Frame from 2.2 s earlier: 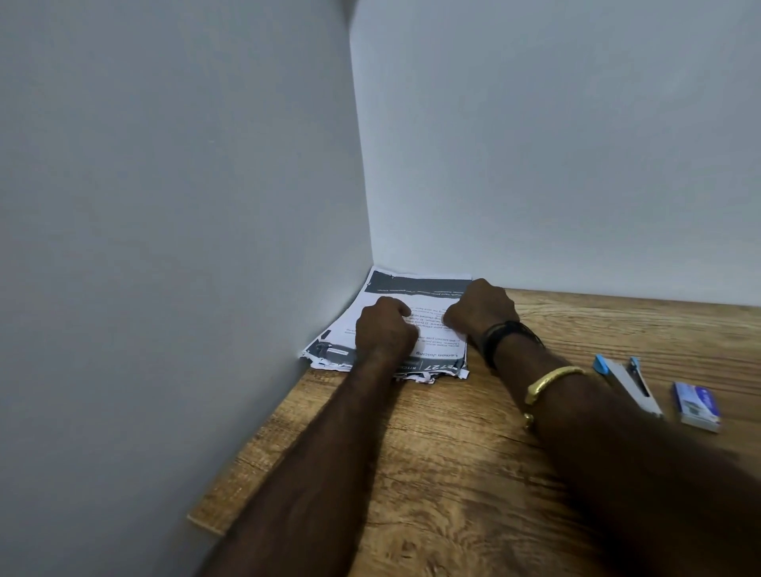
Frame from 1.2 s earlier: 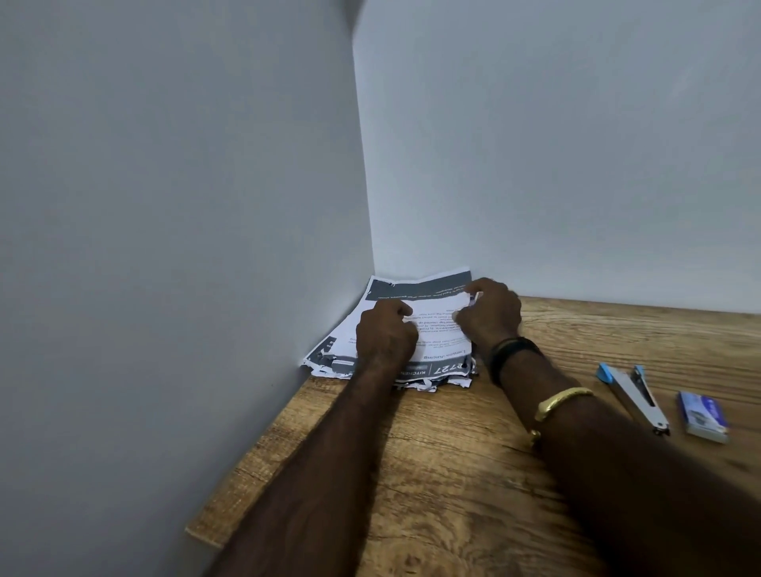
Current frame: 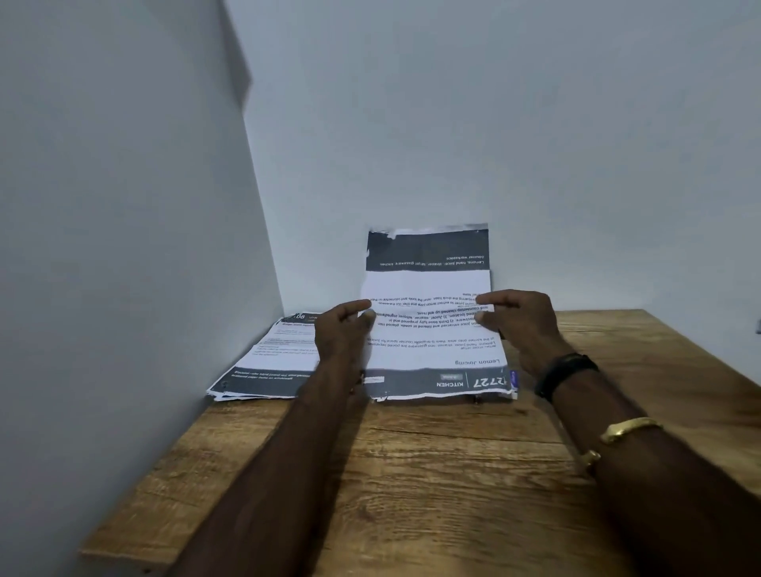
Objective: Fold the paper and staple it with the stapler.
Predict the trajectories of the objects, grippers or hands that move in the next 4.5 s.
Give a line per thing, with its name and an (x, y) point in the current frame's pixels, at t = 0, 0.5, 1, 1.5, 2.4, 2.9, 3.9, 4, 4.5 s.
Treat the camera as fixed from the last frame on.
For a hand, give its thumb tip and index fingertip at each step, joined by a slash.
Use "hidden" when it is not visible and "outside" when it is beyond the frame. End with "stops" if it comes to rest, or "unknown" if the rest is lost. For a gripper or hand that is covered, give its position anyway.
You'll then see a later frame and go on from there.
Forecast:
printed paper 2727 (Kitchen): (430, 313) (445, 334) (446, 313) (459, 300) (436, 340) (422, 333) (440, 356) (437, 358) (433, 357)
silver stapler with blue tips: (468, 379) (468, 379) (468, 379) (468, 379) (468, 379) (468, 379) (455, 298) (444, 295) (419, 285)
left hand: (378, 316)/(373, 306) (384, 326)/(388, 315) (387, 293)/(381, 282) (442, 320)/(447, 315) (397, 336)/(387, 328) (383, 334)/(374, 314) (396, 328)/(393, 312) (395, 329)/(393, 312) (392, 323)/(396, 312)
right hand: (472, 319)/(477, 303) (487, 322)/(492, 310) (502, 281)/(501, 279) (472, 307)/(475, 301) (499, 337)/(499, 333) (448, 378)/(488, 370) (453, 292)/(450, 292) (439, 299)/(438, 286) (412, 296)/(411, 277)

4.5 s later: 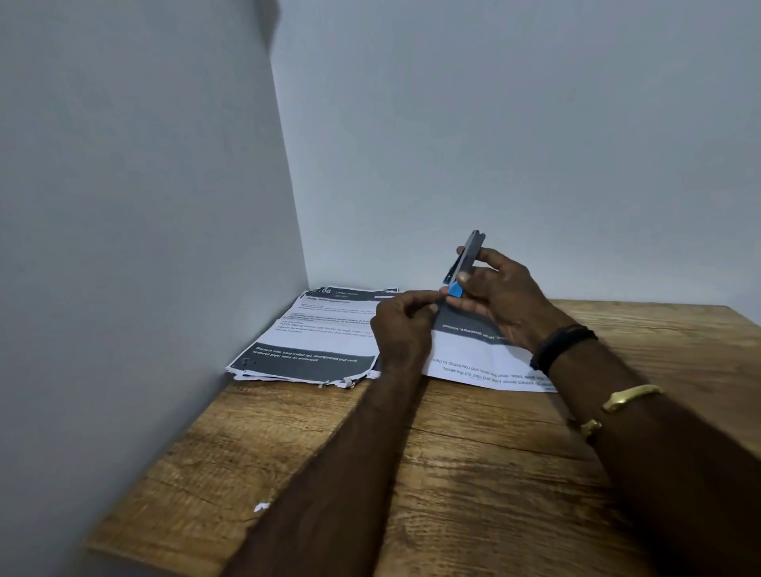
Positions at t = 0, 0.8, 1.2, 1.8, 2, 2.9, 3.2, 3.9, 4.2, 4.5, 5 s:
printed paper 2727 (Kitchen): (478, 349) (484, 355) (493, 351) (479, 335) (486, 322) (516, 297) (517, 307) (500, 313) stops
printed paper 08 (Living Room): (316, 337) (316, 337) (316, 337) (316, 337) (316, 337) (316, 337) (316, 337) (316, 337) (316, 337) (334, 333) (336, 330)
silver stapler with blue tips: (465, 264) (460, 274) (472, 258) (510, 354) (518, 391) (514, 396) stops
left hand: (432, 306)/(437, 294) (443, 304)/(426, 296) (433, 304)/(439, 297) (435, 331)/(435, 300) (437, 323)/(425, 290) (457, 303)/(447, 285) (453, 309)/(454, 296) (450, 293)/(448, 291) (368, 294)/(365, 306) (321, 324)/(306, 319) (331, 330)/(308, 328)
right hand: (458, 277)/(458, 255) (454, 286)/(450, 274) (462, 266)/(472, 257) (499, 362)/(520, 365) (505, 402)/(527, 392) (565, 319)/(568, 305) (561, 318)/(565, 311) (526, 297)/(514, 302) (427, 305)/(423, 310) (392, 326)/(397, 322) (382, 320)/(391, 313)

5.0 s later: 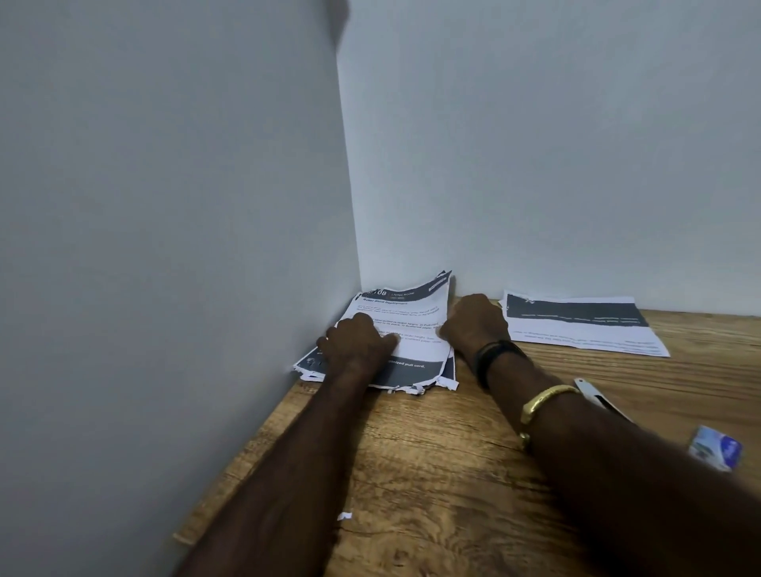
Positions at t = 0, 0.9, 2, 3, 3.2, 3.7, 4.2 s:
printed paper 08 (Living Room): (398, 333) (478, 299) (538, 324) (569, 307) (560, 306) (557, 314) (539, 340)
left hand: (394, 333)/(368, 330) (425, 294)/(414, 282) (500, 307)/(483, 270) (548, 307)/(543, 302) (564, 315)/(558, 311) (511, 298)/(516, 300) (502, 334)/(498, 308)
right hand: (446, 325)/(454, 318) (539, 292)/(552, 296) (618, 311)/(642, 301) (613, 321)/(617, 314) (584, 325)/(588, 318) (635, 344)/(630, 348) (598, 379)/(621, 388)

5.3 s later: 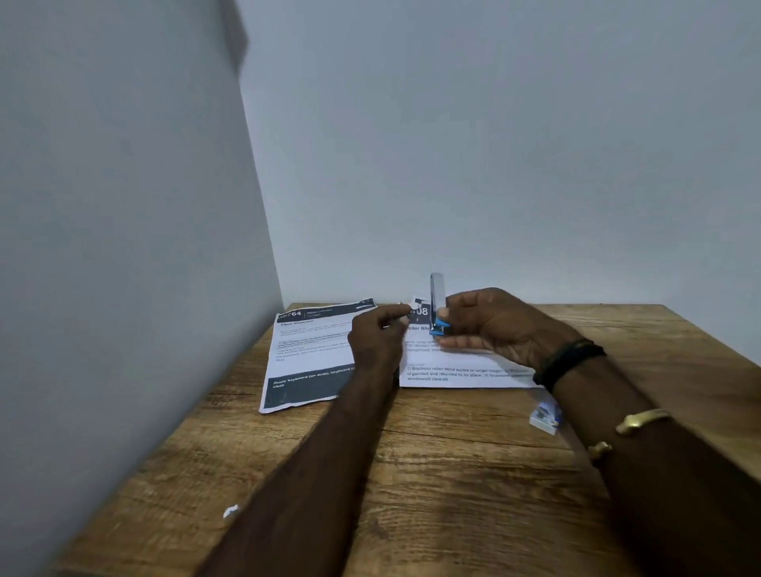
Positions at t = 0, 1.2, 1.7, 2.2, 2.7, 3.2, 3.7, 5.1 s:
printed paper 08 (Living Room): (458, 358) (444, 365) (446, 367) (458, 356) (445, 341) (447, 342) (470, 336) (457, 314)
silver stapler with blue tips: (438, 305) (422, 296) (428, 293) (443, 279) (476, 383) (475, 401) stops
left hand: (406, 323)/(407, 310) (411, 319)/(413, 314) (419, 320)/(413, 315) (402, 323)/(416, 317) (407, 340)/(402, 307) (407, 342)/(400, 310) (406, 338)/(406, 302) (416, 299)/(413, 294)
right hand: (440, 317)/(434, 317) (424, 320)/(419, 296) (430, 312)/(427, 297) (434, 301)/(447, 287) (466, 400)/(481, 389) (461, 362)/(499, 363) (523, 338)/(528, 324) (482, 302)/(473, 305)

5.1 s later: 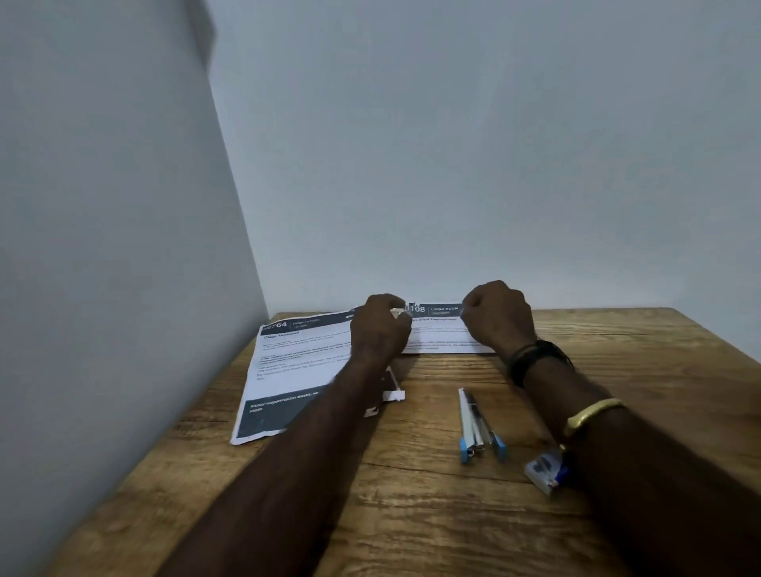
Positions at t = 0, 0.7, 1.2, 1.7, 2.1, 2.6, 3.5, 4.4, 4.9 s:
printed paper 2764 (Clean Keyboard): (300, 372) (322, 366) (318, 372) (322, 364) (353, 357) (426, 329) (459, 300) (437, 355) (435, 356)
left hand: (405, 310)/(402, 304) (281, 357)/(266, 352) (255, 356)/(256, 341) (266, 356)/(265, 334) (290, 338)/(285, 319) (365, 296)/(360, 279) (391, 301)/(390, 303) (393, 364)/(390, 331) (397, 372)/(392, 331)
right hand: (477, 312)/(467, 315) (353, 349)/(375, 334) (362, 347)/(377, 334) (361, 328)/(379, 331) (404, 316)/(405, 307) (496, 308)/(485, 285) (530, 295)/(525, 306) (426, 430)/(486, 424) (452, 419)/(468, 427)

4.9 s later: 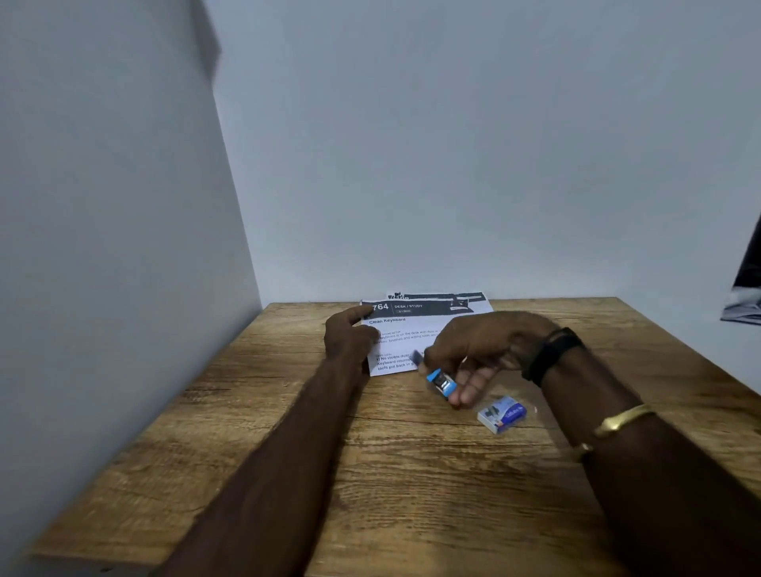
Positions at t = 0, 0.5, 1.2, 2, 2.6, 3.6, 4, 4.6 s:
printed paper 2764 (Clean Keyboard): (411, 333) (423, 359) (415, 361) (414, 364) (404, 351) (428, 327) (427, 308) (436, 310)
silver stapler with blue tips: (434, 375) (404, 278) (388, 291) (387, 290) (425, 349) (435, 389) stops
left hand: (378, 346)/(375, 312) (378, 342)/(382, 321) (376, 330)/(369, 319) (381, 333)/(372, 324) (377, 346)/(375, 317) (375, 330)/(371, 292) (374, 306)/(370, 287) (391, 312)/(389, 298)
right hand: (421, 376)/(435, 384) (398, 294)/(398, 284) (382, 308)/(381, 292) (378, 308)/(384, 299) (405, 361)/(435, 351) (481, 339)/(490, 323) (494, 309)/(477, 295) (487, 306)/(481, 300)

